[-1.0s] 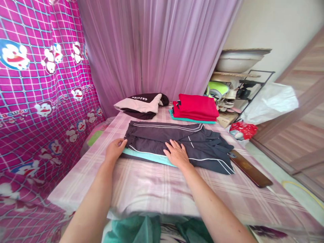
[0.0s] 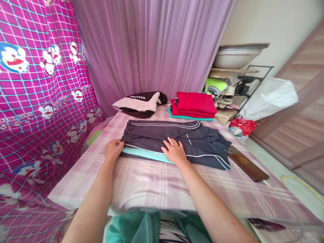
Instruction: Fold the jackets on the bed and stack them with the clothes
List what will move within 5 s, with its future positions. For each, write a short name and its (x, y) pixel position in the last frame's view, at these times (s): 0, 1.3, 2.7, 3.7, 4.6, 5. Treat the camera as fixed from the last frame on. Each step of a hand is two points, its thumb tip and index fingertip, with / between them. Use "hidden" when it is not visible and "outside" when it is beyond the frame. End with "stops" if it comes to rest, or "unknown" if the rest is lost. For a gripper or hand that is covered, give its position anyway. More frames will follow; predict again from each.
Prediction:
left hand: (123, 142)/(122, 147) (123, 143)/(127, 140) (142, 133)/(139, 128) (142, 134)/(139, 128) (142, 140)/(141, 134) (142, 140)/(141, 134)
right hand: (163, 147)/(163, 141) (167, 143)/(166, 140) (160, 128)/(159, 123) (177, 133)/(178, 129) (164, 142)/(161, 138) (163, 142)/(161, 138)

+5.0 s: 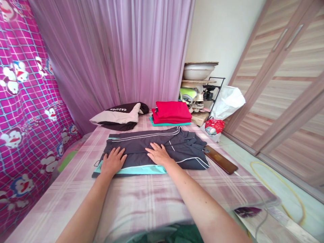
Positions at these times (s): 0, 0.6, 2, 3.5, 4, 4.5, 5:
left hand: (125, 155)/(124, 149) (126, 155)/(125, 149) (126, 155)/(125, 149) (103, 161)/(103, 158) (103, 162)/(100, 162) (104, 162)/(99, 159) (103, 163)/(100, 159)

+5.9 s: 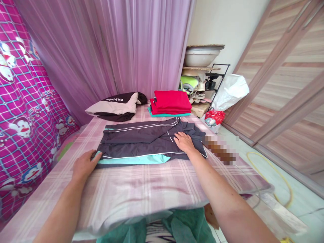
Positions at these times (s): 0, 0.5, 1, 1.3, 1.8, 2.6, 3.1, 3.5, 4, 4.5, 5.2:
dark navy jacket with teal panels: (152, 142) (152, 142) (153, 142) (156, 144) (151, 143) (161, 137) (166, 142) (164, 143) (144, 144) (133, 146) (137, 147)
left hand: (100, 153)/(97, 152) (101, 153)/(97, 153) (100, 155)/(96, 155) (100, 158)/(96, 160) (101, 163)/(97, 164) (126, 141)/(124, 134) (163, 148)/(161, 143) (138, 129)/(136, 132) (118, 132)/(115, 130) (119, 131)/(118, 127) (123, 129)/(123, 130)
right hand: (175, 138)/(174, 134) (175, 138)/(174, 134) (158, 126)/(158, 128) (125, 128)/(124, 126) (111, 133)/(110, 129) (139, 114)/(135, 115) (162, 122)/(156, 121) (159, 124)/(157, 121) (164, 124)/(162, 121) (137, 135)/(134, 131) (134, 147)/(132, 140)

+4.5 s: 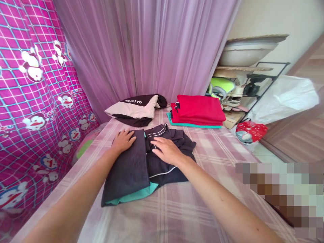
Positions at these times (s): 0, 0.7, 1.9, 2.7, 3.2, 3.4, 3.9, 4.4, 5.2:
left hand: (134, 138)/(133, 134) (139, 137)/(138, 136) (151, 140)/(146, 134) (152, 141)/(149, 137) stops
right hand: (154, 149)/(151, 142) (150, 163)/(148, 152) (164, 134)/(160, 130) (158, 125)/(156, 123) (155, 130)/(156, 127) (163, 132)/(162, 128) (185, 145)/(182, 147) (184, 163)/(182, 161) (170, 175)/(168, 161)

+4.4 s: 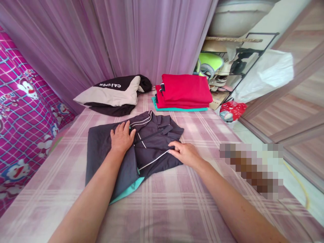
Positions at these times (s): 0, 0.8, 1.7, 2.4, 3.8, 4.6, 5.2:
dark navy jacket with teal panels: (135, 150) (136, 152) (136, 152) (136, 152) (136, 152) (136, 152) (142, 144)
left hand: (134, 130)/(129, 121) (134, 130)/(129, 121) (134, 130)/(129, 122) (109, 126)/(107, 123) (114, 136)/(118, 132) (97, 134)/(93, 138) (100, 110)/(101, 111)
right hand: (170, 150)/(168, 148) (156, 166)/(154, 151) (160, 136)/(159, 128) (162, 136)/(161, 130) (132, 163)/(125, 161) (106, 204)/(109, 194) (140, 165)/(136, 164)

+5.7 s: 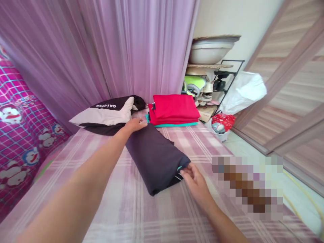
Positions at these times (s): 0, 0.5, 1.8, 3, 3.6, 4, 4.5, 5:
dark navy jacket with teal panels: (157, 157) (149, 156) (144, 165) stops
left hand: (148, 123)/(143, 122) (129, 143)/(122, 148) (120, 141)/(120, 137) (129, 151)/(126, 144) (130, 149)/(128, 143) (152, 146)/(150, 140) (134, 151)/(132, 143) (134, 151)/(131, 143)
right hand: (182, 168)/(181, 164) (179, 143)/(176, 142) (168, 136)/(168, 131) (147, 144)/(150, 138) (158, 145)/(160, 139) (159, 145)/(161, 139) (157, 145)/(160, 139) (143, 150)/(145, 141)

